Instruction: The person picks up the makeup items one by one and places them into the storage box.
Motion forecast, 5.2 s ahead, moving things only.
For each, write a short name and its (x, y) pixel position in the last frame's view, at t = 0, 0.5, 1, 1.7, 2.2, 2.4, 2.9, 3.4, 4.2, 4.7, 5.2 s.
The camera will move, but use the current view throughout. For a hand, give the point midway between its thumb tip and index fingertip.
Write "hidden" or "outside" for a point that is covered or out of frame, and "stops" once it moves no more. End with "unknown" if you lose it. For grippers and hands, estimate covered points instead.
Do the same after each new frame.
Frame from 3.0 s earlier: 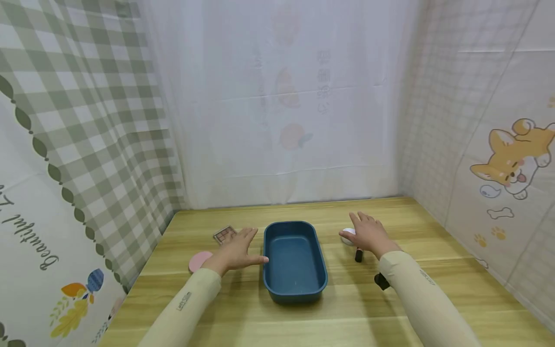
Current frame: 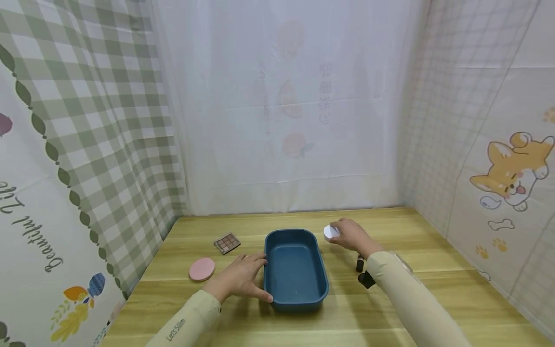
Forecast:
white round compact: (331, 232) (319, 232) (304, 241) (287, 268) (280, 287) stops
right hand: (336, 235) (322, 233) (307, 244) (290, 273) (282, 293) (282, 295) (283, 296) (283, 291) (293, 269) (309, 252) (341, 239)

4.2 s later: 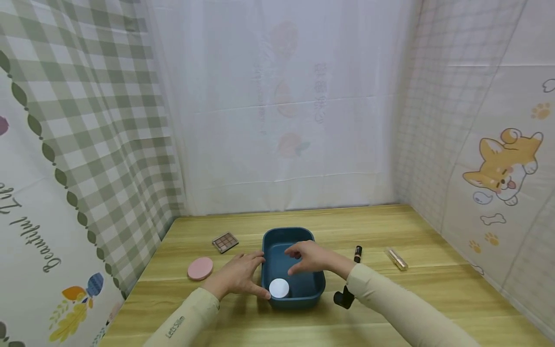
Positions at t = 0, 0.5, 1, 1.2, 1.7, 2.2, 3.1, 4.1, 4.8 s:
black lipstick: (357, 255) (357, 255) (357, 255) (357, 255) (357, 259) (355, 254) (353, 253) (338, 238) (314, 235)
right hand: (291, 267) (306, 249) (338, 236) (353, 238) (364, 259) (365, 263) (366, 259) (345, 243) (318, 239)

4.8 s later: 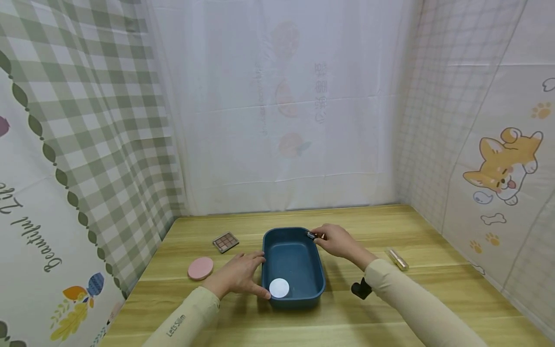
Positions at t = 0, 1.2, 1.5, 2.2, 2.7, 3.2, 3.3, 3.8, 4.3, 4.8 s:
black lipstick: (314, 235) (296, 269) (298, 278) (300, 294) hidden hidden hidden (307, 295) stops
right hand: (318, 239) (302, 273) (304, 282) (307, 297) (303, 289) (302, 276) (304, 272) (324, 249) (352, 240) (377, 239)

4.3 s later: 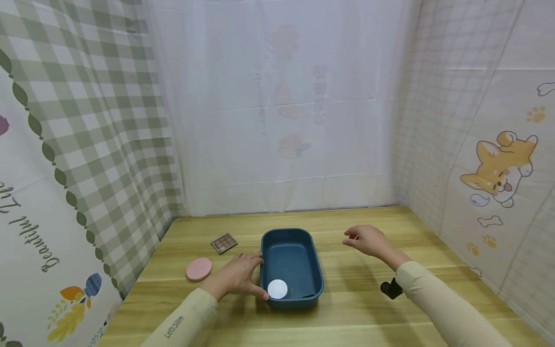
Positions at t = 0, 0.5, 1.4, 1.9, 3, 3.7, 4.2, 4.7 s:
gold lipstick tube: (396, 260) (396, 260) (396, 260) (394, 260) (392, 259) (389, 256) (378, 253) (363, 249)
right hand: (350, 241) (375, 241) (396, 250) (401, 255) (406, 267) (402, 264) (388, 256) (372, 252)

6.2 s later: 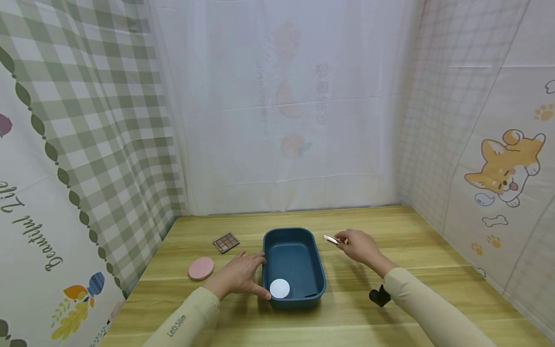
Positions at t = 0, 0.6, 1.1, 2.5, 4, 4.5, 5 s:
gold lipstick tube: (334, 241) (322, 238) (312, 242) (302, 277) (304, 289) stops
right hand: (342, 244) (332, 242) (321, 247) (310, 279) (315, 271) (321, 273) (322, 276)

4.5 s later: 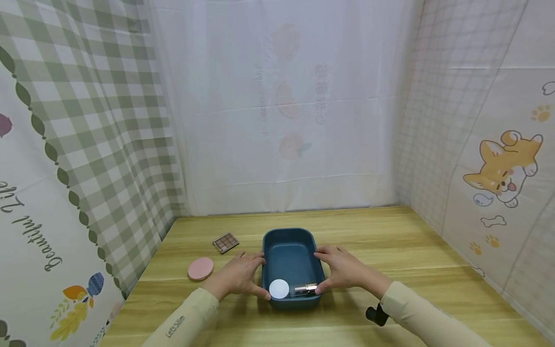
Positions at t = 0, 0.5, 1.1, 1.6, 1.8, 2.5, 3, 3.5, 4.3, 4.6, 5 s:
pink round powder puff: (200, 268) (200, 268) (200, 268) (202, 267) (202, 267) (203, 267) (209, 257) (224, 249) (245, 245) (254, 245) (269, 247)
left hand: (272, 282) (258, 268) (212, 266) (209, 268) (209, 268) (208, 276) (214, 266) (230, 255) (252, 249) (261, 249) (275, 251)

